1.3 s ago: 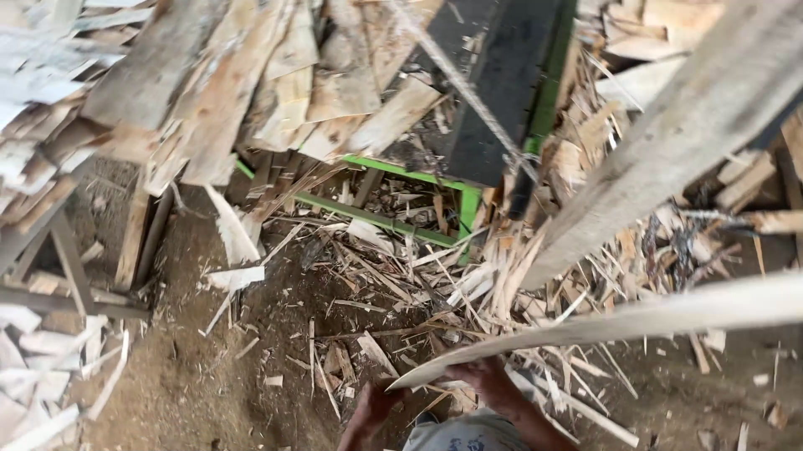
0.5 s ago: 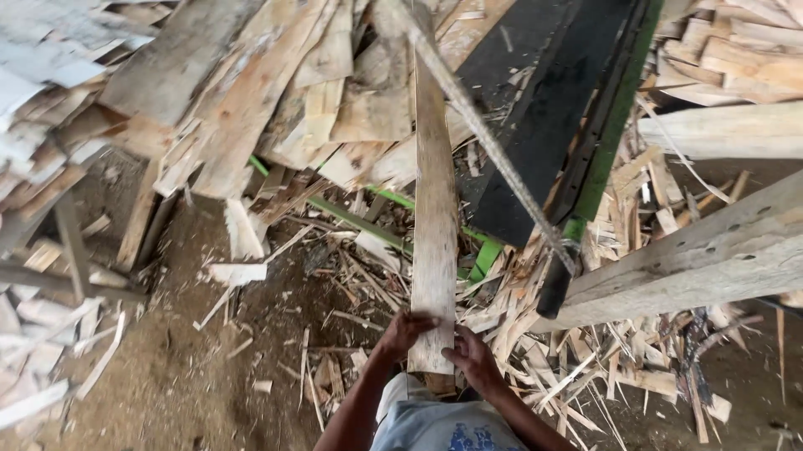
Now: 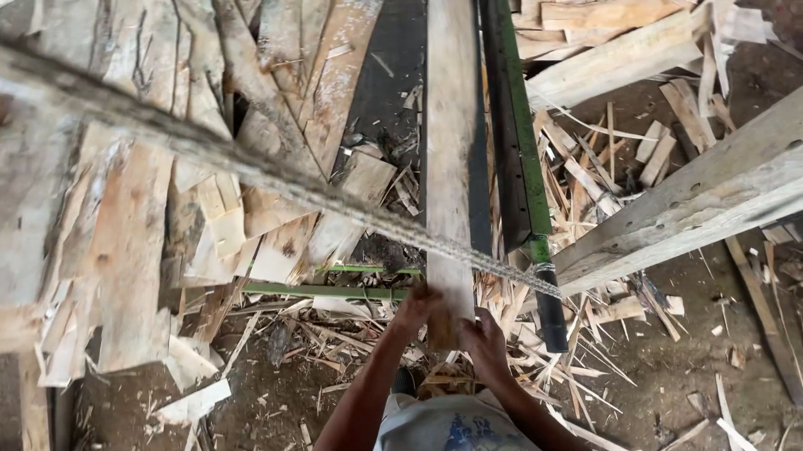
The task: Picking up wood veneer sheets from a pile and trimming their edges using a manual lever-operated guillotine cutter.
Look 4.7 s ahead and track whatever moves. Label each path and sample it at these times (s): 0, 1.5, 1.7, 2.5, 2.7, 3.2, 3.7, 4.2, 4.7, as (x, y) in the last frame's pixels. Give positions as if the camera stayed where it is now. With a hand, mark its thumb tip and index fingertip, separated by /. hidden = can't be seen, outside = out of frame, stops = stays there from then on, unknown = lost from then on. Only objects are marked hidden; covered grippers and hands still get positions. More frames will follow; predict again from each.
long pale veneer strip: (450, 157) (480, 145) (483, 148) (473, 139) (470, 139) (425, 143) (403, 149) (390, 135) (176, 141)
green guillotine blade lever: (514, 125) (524, 141) (525, 136) (513, 128) (520, 129) (530, 140) (505, 127) stops
left hand: (447, 298)/(445, 296) (481, 239)/(478, 240) (482, 235)/(477, 236) (475, 230)/(471, 229) (469, 228)/(466, 228) (447, 227)/(442, 218) (424, 258)/(429, 259) (416, 247)/(415, 241) (257, 224)/(265, 222)
right hand: (462, 319)/(463, 311) (532, 313)/(550, 295) (548, 313)/(559, 290) (527, 315)/(539, 295) (530, 312)/(545, 295) (556, 315)/(567, 301) (476, 291)/(471, 285) (439, 252)/(443, 255) (385, 262)/(385, 259)

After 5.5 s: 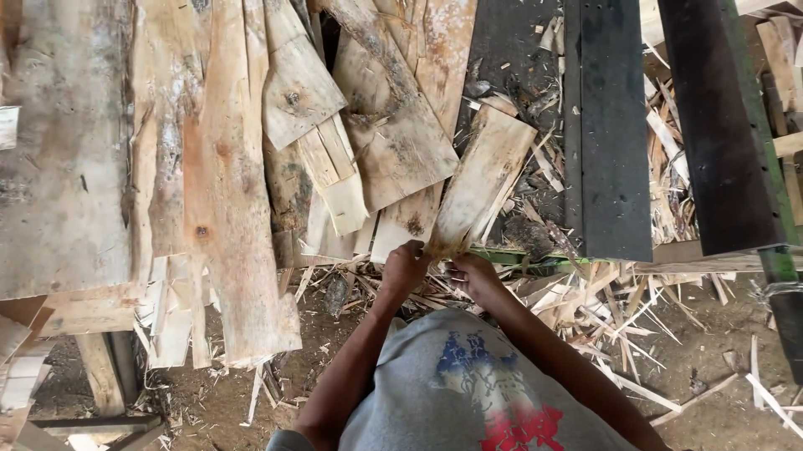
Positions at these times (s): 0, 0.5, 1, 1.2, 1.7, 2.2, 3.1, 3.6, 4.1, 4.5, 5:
short veneer piece: (483, 179) (491, 176) (517, 226) (506, 211) (518, 188) (503, 158) (537, 164) (540, 161) (548, 157) (545, 159) (505, 143)
green guillotine blade lever: (721, 125) (721, 125) (721, 125) (721, 125) (682, 141) (598, 130) (657, 142) (649, 135) (655, 146) (598, 154) (623, 124)
left hand: (429, 250)/(423, 243) (462, 252)/(452, 235) (438, 178)/(438, 177) (431, 209)/(432, 199) (454, 191)/(455, 190) (451, 167)/(452, 168) (522, 214)/(504, 178) (503, 193)/(503, 160) (509, 188)/(516, 159) (510, 185)/(516, 159) (544, 180)/(511, 155)
right hand: (454, 256)/(451, 258) (494, 268)/(495, 268) (587, 279)/(586, 273) (613, 260)/(619, 245) (672, 316)/(668, 280) (586, 303)/(602, 278) (639, 320)/(654, 291) (642, 322)/(649, 283) (647, 316)/(657, 290) (579, 317)/(594, 297) (611, 308)/(625, 290)

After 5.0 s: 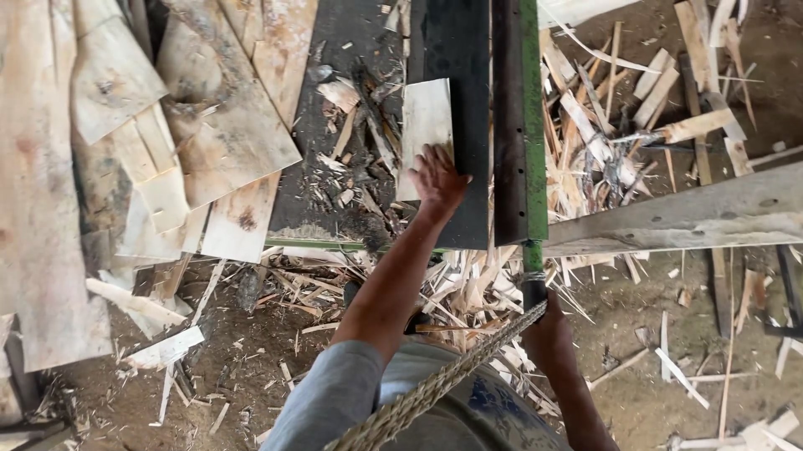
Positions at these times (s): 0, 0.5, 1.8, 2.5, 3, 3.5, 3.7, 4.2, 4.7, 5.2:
short veneer piece: (427, 135) (456, 138) (418, 146) hidden hidden hidden hidden hidden outside outside
long knotty orange veneer sheet: (35, 175) (35, 175) (35, 175) (35, 175) (35, 175) (35, 175) (35, 175) (48, 177) (99, 142) (112, 145)
green guillotine blade lever: (522, 119) (563, 117) (503, 110) (373, 103) (266, 97) stops
left hand: (467, 175)/(435, 147) (436, 166)/(443, 170) (398, 196)/(392, 170) outside (215, 214)/(169, 199) (222, 229)/(176, 205) (201, 223)/(155, 205) (100, 317)/(52, 325) (137, 293)/(135, 282) (148, 292)/(158, 283)
right hand: (517, 311)/(535, 293) (539, 321)/(554, 286) (530, 299)/(546, 278) unknown

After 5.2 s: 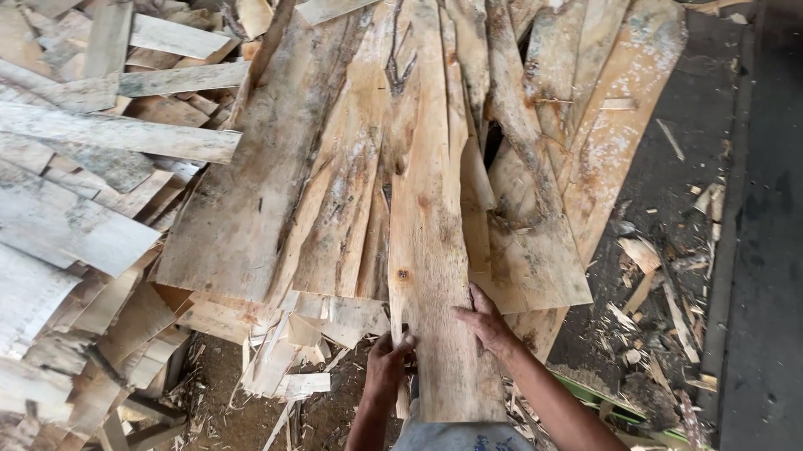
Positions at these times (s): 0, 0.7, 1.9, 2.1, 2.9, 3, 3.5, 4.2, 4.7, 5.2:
long knotty orange veneer sheet: (429, 207) (655, 279) (672, 320) (662, 327) (680, 338) (682, 338) (712, 339) (727, 328) stops
left hand: (411, 338)/(402, 328) (571, 420)/(568, 399) outside/(593, 448) outside/(586, 449) outside outside outside/(635, 450) (664, 436)/(659, 433) (665, 435)/(658, 431) (671, 426)/(665, 424)
right hand: (455, 305)/(463, 277) (633, 400)/(644, 368) outside outside outside outside outside outside outside outside

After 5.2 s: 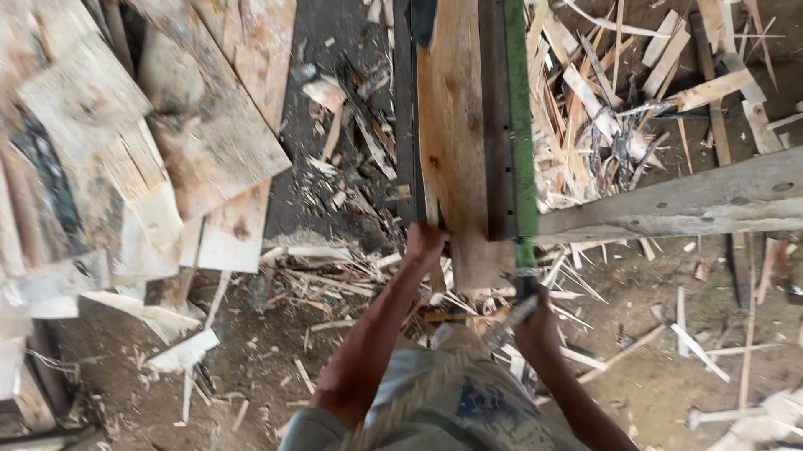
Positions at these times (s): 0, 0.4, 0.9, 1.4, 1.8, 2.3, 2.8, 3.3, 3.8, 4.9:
long knotty orange veneer sheet: (454, 125) (427, 109) (408, 99) (419, 103) (419, 130) (423, 141) (448, 146) (453, 152) (462, 147) (458, 144)
green guillotine blade lever: (509, 119) (509, 117) (502, 88) (503, 86) (512, 102) (509, 96) (518, 92) (520, 99) (527, 121) (507, 82)
left hand: (450, 232)/(449, 232) (423, 224)/(423, 220) (445, 245)/(411, 203) (399, 235)/(401, 208) (413, 255)/(395, 218) (420, 263)/(403, 226) (433, 300)/(420, 267) (442, 301)/(424, 267) (445, 254)/(428, 221) (451, 272)/(435, 238)
right hand: (516, 306)/(534, 283) (517, 318)/(531, 295) (512, 321)/(528, 295) (512, 321)/(528, 297) (514, 323)/(532, 292) (520, 321)/(542, 283) (522, 321)/(543, 282) (527, 319)/(545, 285) (534, 318)/(550, 284) (529, 306)/(546, 277)

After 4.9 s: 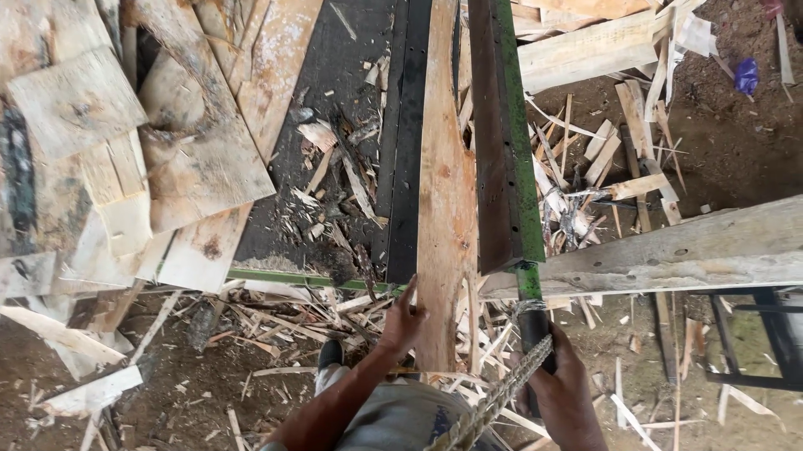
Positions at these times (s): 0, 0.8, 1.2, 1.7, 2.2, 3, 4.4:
long knotty orange veneer sheet: (447, 188) (449, 188) (450, 181) (455, 185) (460, 194) (416, 152) (343, 159)
green guillotine blade lever: (504, 138) (489, 155) (494, 175) (500, 187) (520, 204) (490, 154) (514, 114)
left hand: (425, 311)/(412, 275) (438, 309)/(426, 274) (437, 279)/(428, 246) (437, 253)/(431, 221) (435, 245)/(429, 212) (399, 248)/(390, 232) (300, 263)/(266, 240)
right hand: (509, 352)/(525, 324) (490, 358)/(505, 335) (492, 371)/(511, 341) (495, 363)/(518, 332) (516, 356)/(528, 336) (481, 369)/(504, 337) (505, 350)/(526, 320)

